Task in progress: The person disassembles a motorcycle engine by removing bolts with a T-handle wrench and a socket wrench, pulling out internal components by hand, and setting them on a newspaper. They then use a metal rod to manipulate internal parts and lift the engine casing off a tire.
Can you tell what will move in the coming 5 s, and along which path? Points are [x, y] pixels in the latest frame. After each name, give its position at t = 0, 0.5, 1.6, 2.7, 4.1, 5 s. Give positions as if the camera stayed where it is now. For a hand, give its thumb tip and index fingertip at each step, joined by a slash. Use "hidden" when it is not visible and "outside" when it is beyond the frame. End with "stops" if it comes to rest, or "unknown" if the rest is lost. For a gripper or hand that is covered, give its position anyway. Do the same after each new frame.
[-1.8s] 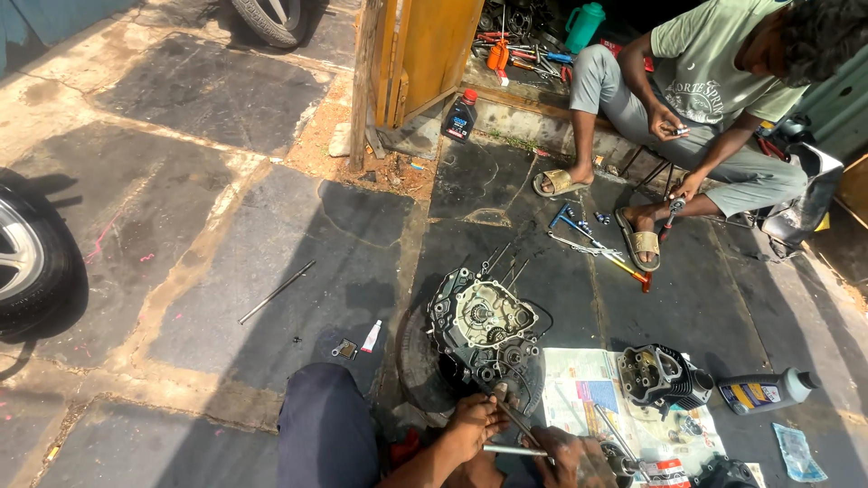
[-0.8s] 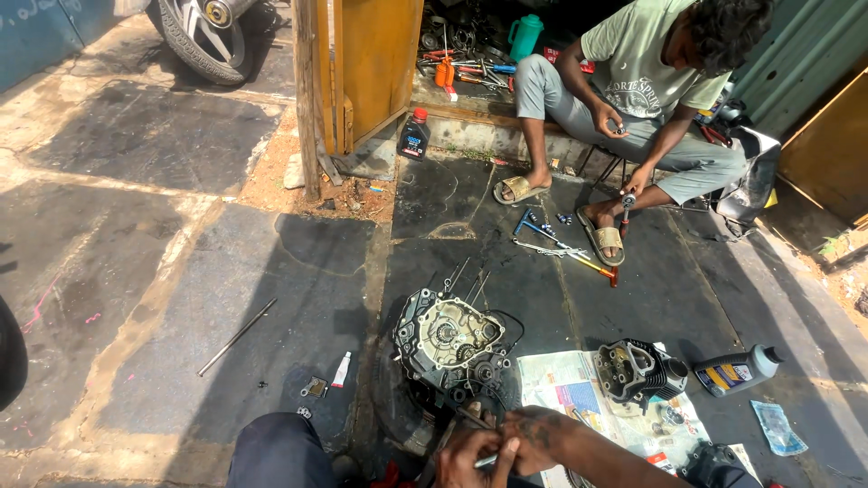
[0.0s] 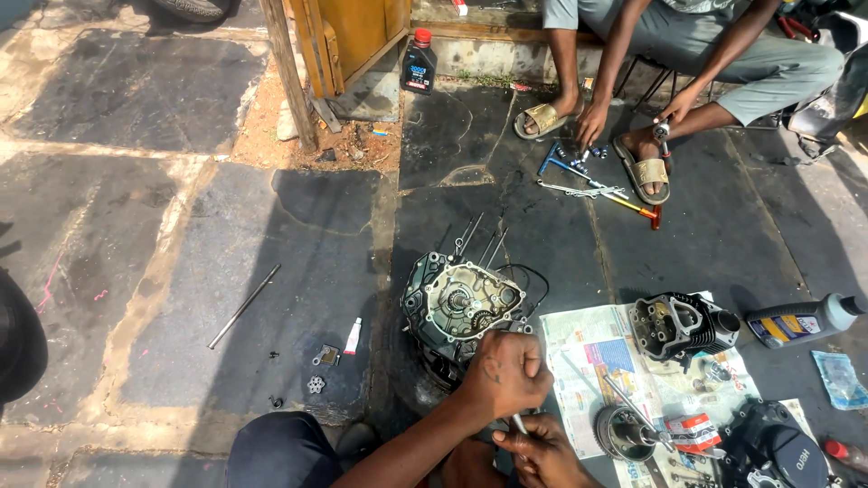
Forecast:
metal T-handle wrench: [517, 419] [515, 416] [524, 426] [523, 457] [545, 458] [503, 466]
left hand: [541, 372]/[519, 376] [564, 368]/[548, 367] [515, 430]/[520, 418] [461, 415]/[466, 416] [497, 430]/[475, 400] [487, 461]/[494, 410]
right hand: [501, 439]/[510, 450] [500, 414]/[507, 436] [535, 430]/[537, 416] [537, 440]/[540, 446] [544, 454]/[535, 431] [513, 450]/[527, 428]

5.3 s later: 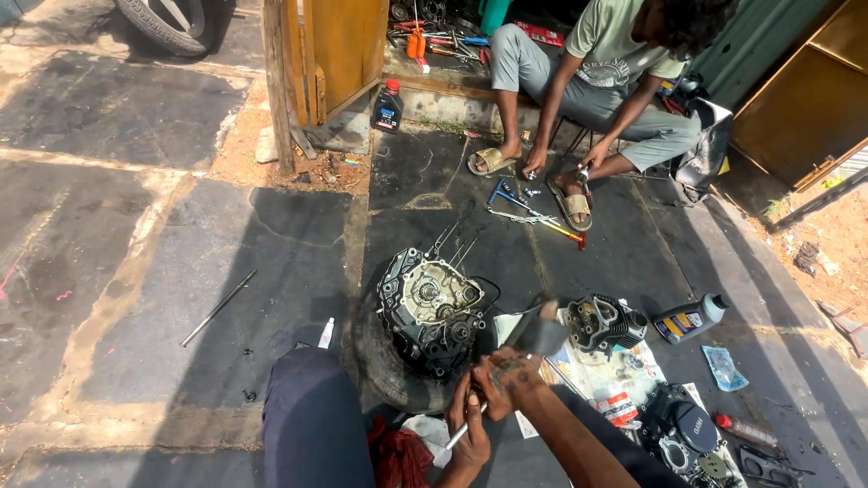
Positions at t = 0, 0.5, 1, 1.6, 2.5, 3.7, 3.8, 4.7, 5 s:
metal T-handle wrench: [484, 405] [487, 403] [491, 401] [484, 381] [502, 367] [522, 379] [514, 382] [537, 398] [528, 384]
motorcycle engine crankcase: [430, 306] [430, 306] [430, 306] [430, 306] [430, 306] [435, 288] [436, 290] [441, 298] [441, 298]
left hand: [471, 398]/[470, 367] [480, 408]/[476, 376] [497, 390]/[483, 353] [510, 367]/[511, 357] [500, 321]/[480, 345] [471, 344]/[466, 327] [457, 339]/[460, 334] [468, 420]/[469, 368] [537, 423]/[509, 343]
right hand: [484, 402]/[487, 384] [493, 419]/[497, 400] [487, 397]/[498, 370] [503, 382]/[513, 372] [498, 385]/[502, 372] [526, 382]/[519, 377] [524, 387]/[515, 376] [552, 406]/[558, 403] [527, 379]/[529, 368]

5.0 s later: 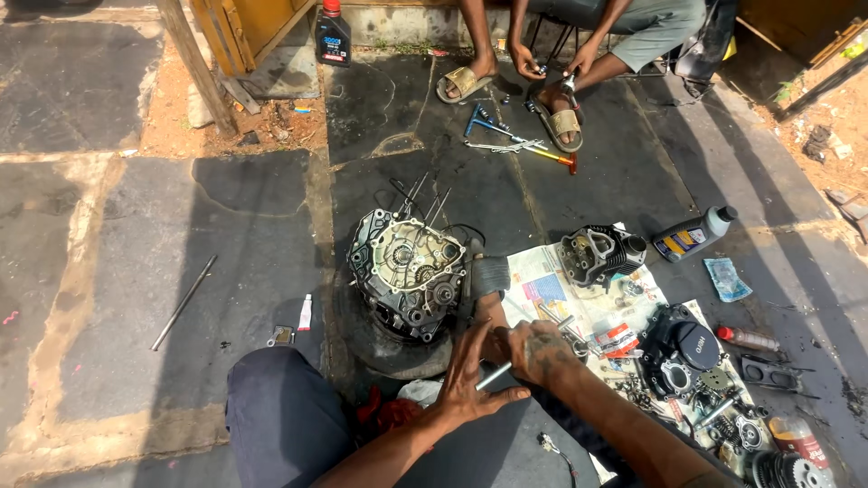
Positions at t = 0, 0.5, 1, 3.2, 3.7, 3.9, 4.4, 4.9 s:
metal T-handle wrench: [513, 362] [510, 346] [510, 341] hidden [484, 377] [514, 386] [508, 350] [500, 332]
left hand: [525, 404]/[487, 324] [523, 371]/[501, 357] [521, 287]/[503, 302] [412, 229]/[392, 205] stops
right hand: [511, 354]/[513, 341] [512, 363]/[508, 323] [503, 364]/[495, 346] unknown

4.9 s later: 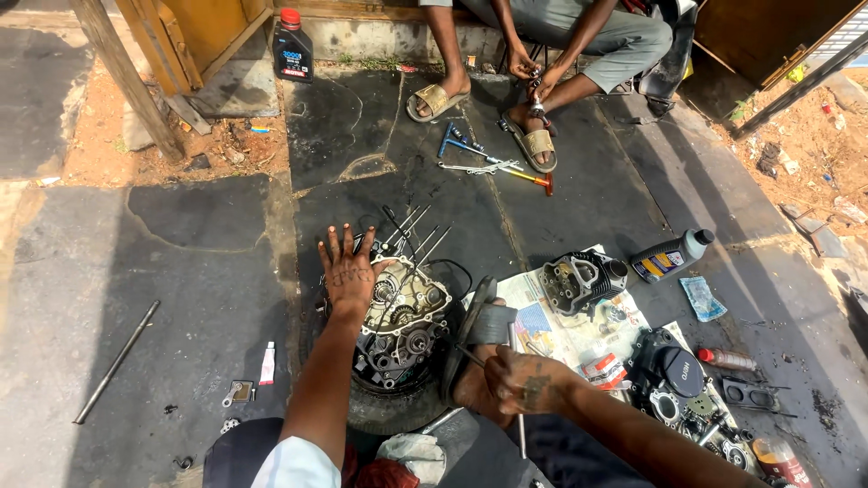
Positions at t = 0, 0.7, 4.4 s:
right hand: [510, 372]/[517, 363] [497, 396]/[514, 381] [427, 227]/[438, 223]

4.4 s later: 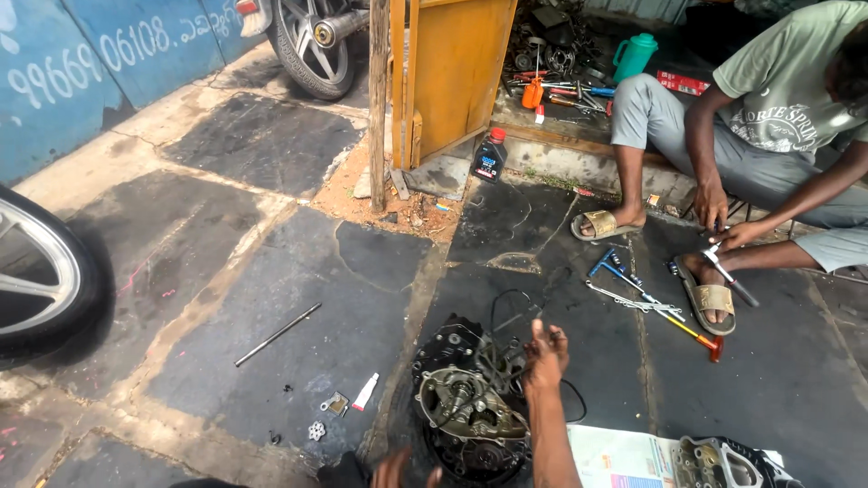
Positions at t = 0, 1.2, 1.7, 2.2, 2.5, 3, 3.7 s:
motorcycle engine crankcase: [471, 396] [456, 416] [456, 408] [453, 399] [469, 403] outside [495, 436]
right hand: [533, 329]/[547, 331] [508, 422]/[485, 426] [549, 397]/[496, 385] [522, 365]/[480, 383] [520, 364]/[496, 364] outside/[602, 473] [538, 387]/[564, 378]

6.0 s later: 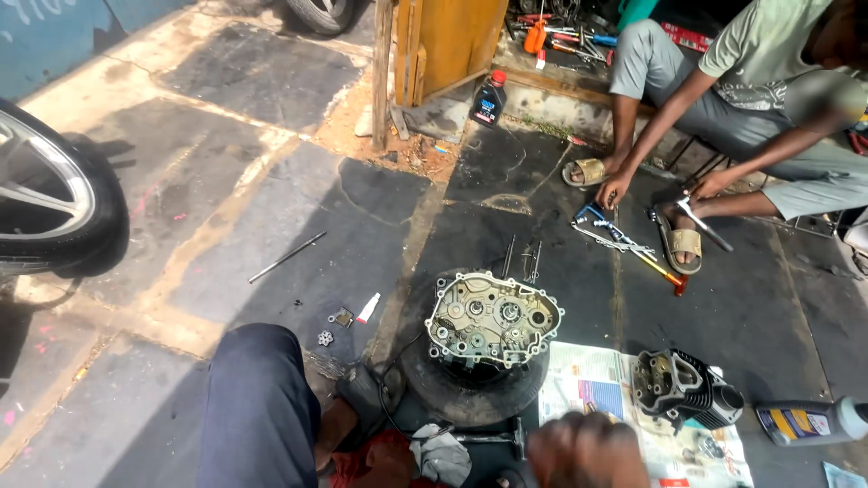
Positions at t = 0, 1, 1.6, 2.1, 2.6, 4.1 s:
left hand: [398, 475]/[400, 466] [437, 339]/[417, 319] [440, 344]/[428, 318] [454, 339]/[423, 329] [450, 330]/[421, 323] [407, 428]/[417, 430]

